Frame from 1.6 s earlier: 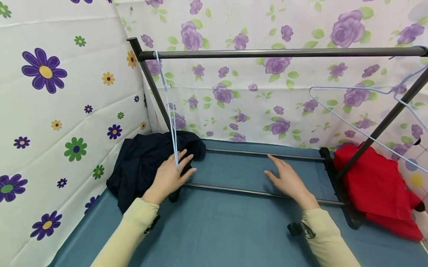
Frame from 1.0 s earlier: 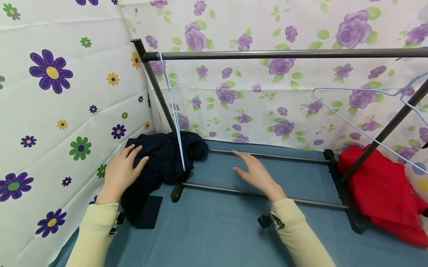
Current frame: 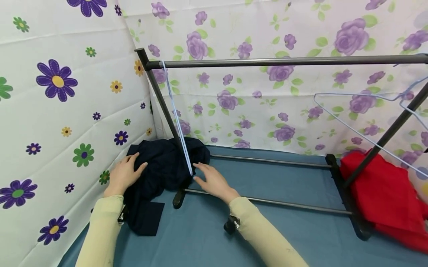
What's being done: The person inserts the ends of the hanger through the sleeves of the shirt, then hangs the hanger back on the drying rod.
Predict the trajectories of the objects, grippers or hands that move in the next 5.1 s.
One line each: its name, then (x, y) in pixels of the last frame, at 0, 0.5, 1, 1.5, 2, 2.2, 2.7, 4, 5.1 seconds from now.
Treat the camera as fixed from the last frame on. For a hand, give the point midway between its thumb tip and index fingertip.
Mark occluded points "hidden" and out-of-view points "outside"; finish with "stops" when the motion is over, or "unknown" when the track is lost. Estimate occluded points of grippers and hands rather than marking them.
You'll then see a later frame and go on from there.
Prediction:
navy blue shirt: (159, 171) (159, 171) (163, 168) (162, 169) (160, 175) (159, 179) (157, 188) (175, 194) (230, 190)
left hand: (142, 157) (149, 157) (155, 162) (154, 164) (148, 171) (148, 174) (148, 181) (173, 170) (224, 161)
right hand: (193, 169) (184, 169) (180, 174) (183, 175) (182, 176) (181, 179) (175, 187) (191, 177) (244, 164)

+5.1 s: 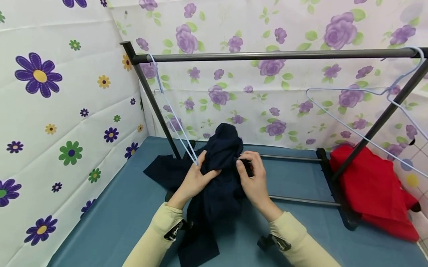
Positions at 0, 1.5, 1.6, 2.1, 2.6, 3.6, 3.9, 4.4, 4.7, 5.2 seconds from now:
navy blue shirt: (218, 185) (236, 191) (237, 193) (237, 198) (240, 199) (232, 199) stops
left hand: (215, 157) (230, 171) (231, 175) (236, 189) (238, 195) (207, 169) (205, 179) (214, 190) stops
right hand: (235, 159) (251, 167) (250, 171) (248, 184) (249, 189) (261, 160) (243, 168) (246, 180) (246, 182) (247, 184)

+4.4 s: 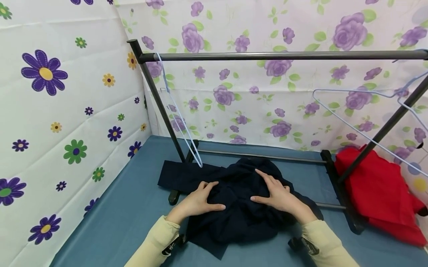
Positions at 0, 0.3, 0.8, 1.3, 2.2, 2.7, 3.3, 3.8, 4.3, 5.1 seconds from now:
navy blue shirt: (239, 202) (239, 202) (239, 203) (240, 188) (250, 193) (250, 200) (250, 203) (250, 203) (252, 203) (255, 186)
left hand: (218, 191) (222, 194) (219, 193) (212, 178) (214, 199) (226, 238) (230, 175) (253, 180) (247, 179) (230, 123)
right hand: (250, 181) (250, 183) (252, 185) (259, 170) (272, 174) (273, 194) (298, 186) (275, 206) (274, 211) (300, 158)

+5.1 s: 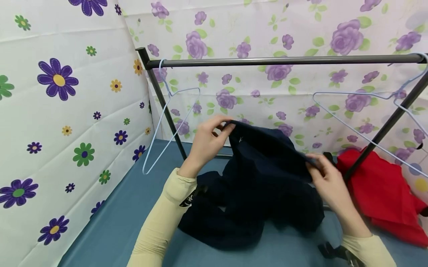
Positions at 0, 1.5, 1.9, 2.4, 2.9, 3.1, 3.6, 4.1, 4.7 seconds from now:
navy blue shirt: (257, 185) (251, 186) (252, 207) (249, 208) stops
left hand: (233, 125) (216, 149) (224, 186) (224, 196) (221, 172) (223, 163) (226, 171) (223, 184) (214, 176)
right hand: (301, 158) (279, 125) (267, 162) (267, 180) (273, 177) (277, 177) (270, 190) (267, 194) (273, 187)

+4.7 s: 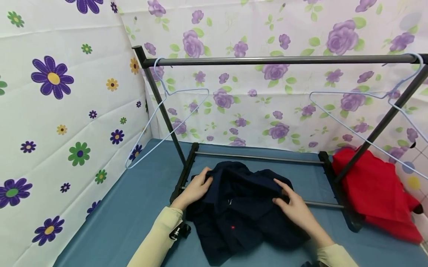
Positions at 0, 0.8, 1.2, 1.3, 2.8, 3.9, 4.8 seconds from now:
navy blue shirt: (243, 209) (246, 187) (244, 203) (244, 205) (245, 207) (243, 199) (243, 197)
left hand: (211, 175) (194, 140) (200, 163) (201, 168) (223, 183) (206, 152) (213, 160)
right hand: (270, 186) (289, 139) (278, 167) (275, 173) (268, 182) (280, 159) (271, 157)

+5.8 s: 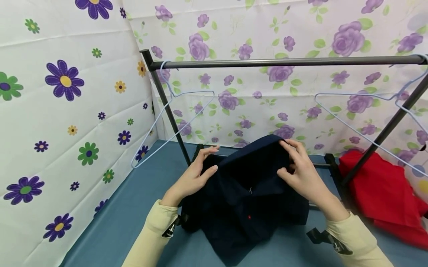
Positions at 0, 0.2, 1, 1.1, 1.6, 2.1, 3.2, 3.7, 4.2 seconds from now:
navy blue shirt: (246, 197) (247, 196) (243, 199) (243, 199) (244, 200) (243, 204) stops
left hand: (215, 158) (216, 160) (205, 164) (205, 164) (206, 160) (209, 161) (206, 164) stops
right hand: (277, 154) (275, 154) (270, 161) (270, 161) (271, 163) (268, 169) unknown

